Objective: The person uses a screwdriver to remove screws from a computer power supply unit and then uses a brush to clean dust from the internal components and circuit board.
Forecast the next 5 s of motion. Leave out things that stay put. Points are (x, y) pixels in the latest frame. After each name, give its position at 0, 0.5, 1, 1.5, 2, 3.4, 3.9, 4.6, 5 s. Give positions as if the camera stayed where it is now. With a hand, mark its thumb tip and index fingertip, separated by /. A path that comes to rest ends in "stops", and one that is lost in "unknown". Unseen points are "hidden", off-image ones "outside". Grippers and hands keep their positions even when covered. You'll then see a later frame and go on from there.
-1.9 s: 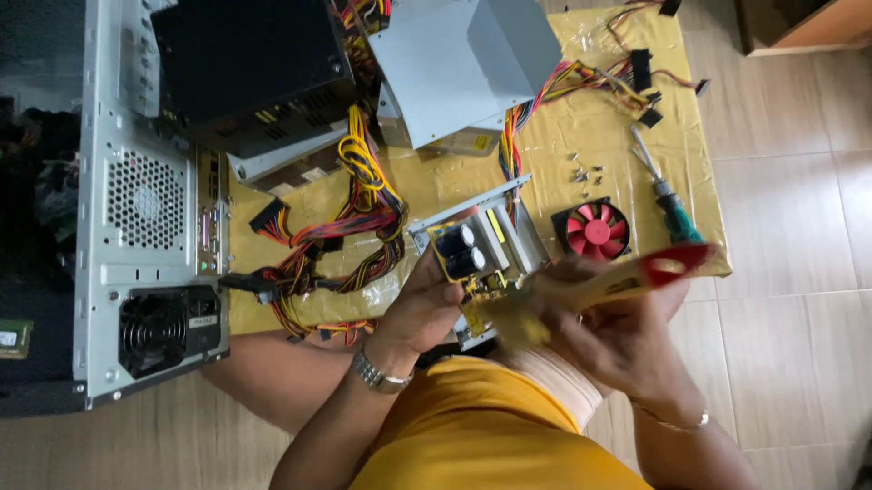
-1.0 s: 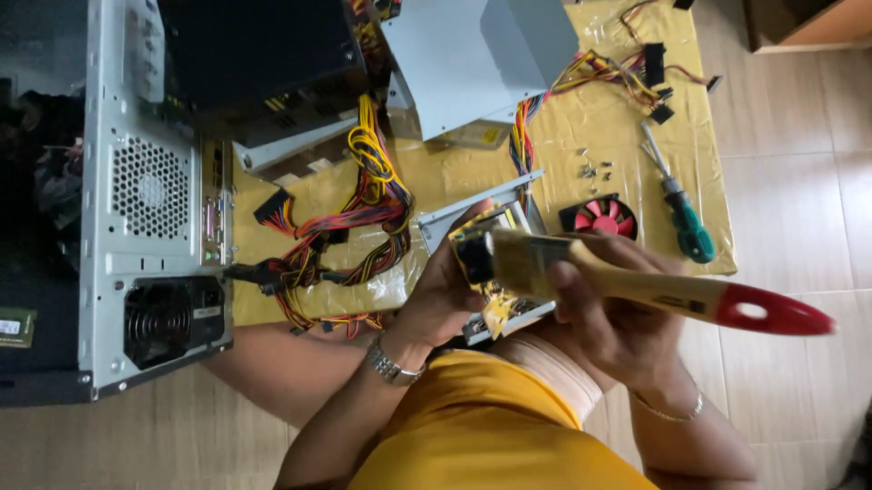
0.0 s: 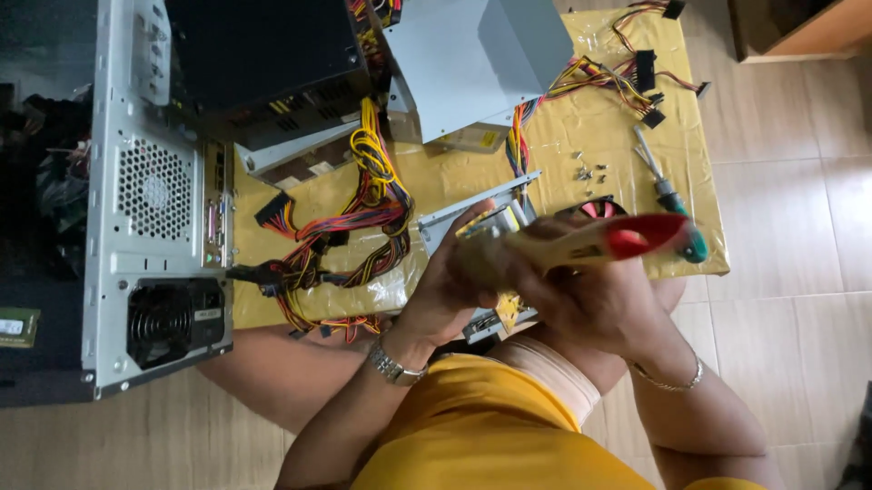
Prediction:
wooden paintbrush with red tip: (572, 248) (590, 287) (623, 253) (576, 236) (579, 246) (570, 275) (578, 272) (629, 246) (547, 249)
power supply circuit board: (497, 259) (481, 263) (477, 265) (471, 270) (469, 267) (472, 266) (473, 262) (469, 264) (468, 270)
left hand: (495, 300)/(487, 208) (470, 288)/(482, 207) (436, 271)/(464, 265) (433, 280)/(464, 246) (435, 272)/(468, 233) (445, 269)/(466, 226) (443, 272)/(466, 231) (440, 275)/(457, 249) (428, 251)/(466, 232)
right hand: (507, 265)/(511, 255) (527, 271)/(534, 255) (551, 242)/(558, 230) (523, 236)/(508, 231) (525, 256)/(513, 247) (522, 268)/(512, 258) (522, 279)/(510, 270) (564, 253)/(541, 235) (514, 241)/(509, 220)

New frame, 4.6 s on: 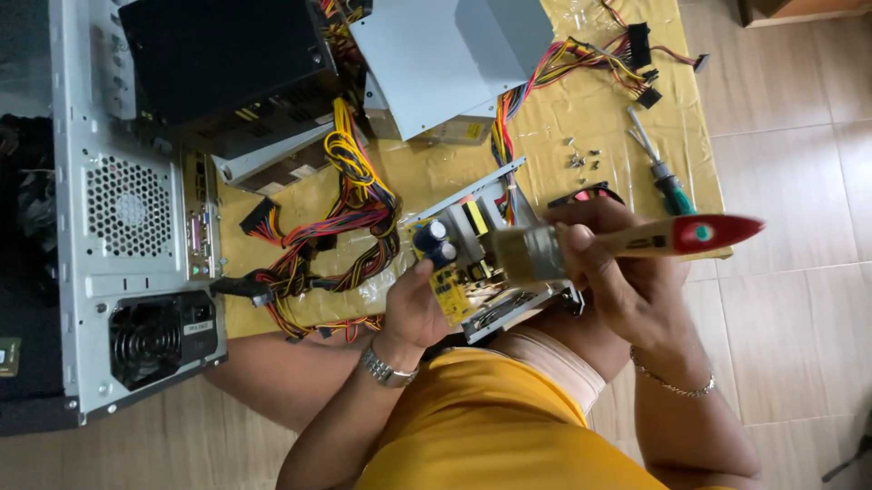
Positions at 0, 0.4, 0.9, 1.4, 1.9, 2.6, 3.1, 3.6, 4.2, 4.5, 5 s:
wooden paintbrush with red tip: (620, 242) (534, 248) (499, 237) (508, 245) (550, 215) (556, 218) (559, 205) (735, 218) (650, 239) (638, 224) (626, 217)
power supply circuit board: (463, 259) (459, 268) (456, 270) (457, 270) (463, 262) (469, 262) (469, 261) (477, 256) (479, 268) (481, 265) (461, 267)
left hand: (434, 271)/(450, 244) (417, 249)/(455, 228) (440, 261)/(473, 231) (439, 261)/(469, 238) (433, 271)/(460, 261) (429, 264)/(458, 251) (429, 266)/(460, 238) (446, 256)/(465, 246) (474, 267)/(471, 206) (475, 263)/(467, 207) (436, 258)/(439, 267)
right hand: (552, 252)/(529, 232) (500, 241)/(493, 218) (465, 241)/(471, 230) (473, 252)/(485, 256) (523, 221)/(519, 224) (537, 229)/(536, 227) (541, 199)/(541, 205) (710, 192)/(689, 193) (644, 227)/(644, 209) (647, 232)/(635, 205) (626, 236)/(627, 198)

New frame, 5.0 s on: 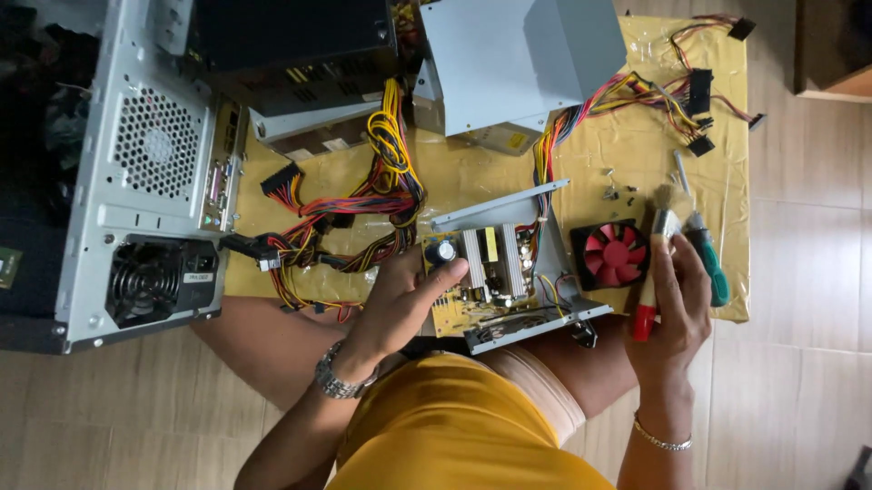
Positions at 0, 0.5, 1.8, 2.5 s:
grey metal power supply cover: (520, 57) (520, 57) (520, 57) (564, 97)
left hand: (457, 262)/(455, 271) (452, 278)/(446, 283) (473, 158)/(479, 67) (473, 182)/(466, 171)
right hand: (649, 280)/(661, 243) (657, 292)/(663, 249) (662, 292)/(664, 259) (648, 290)/(661, 262)

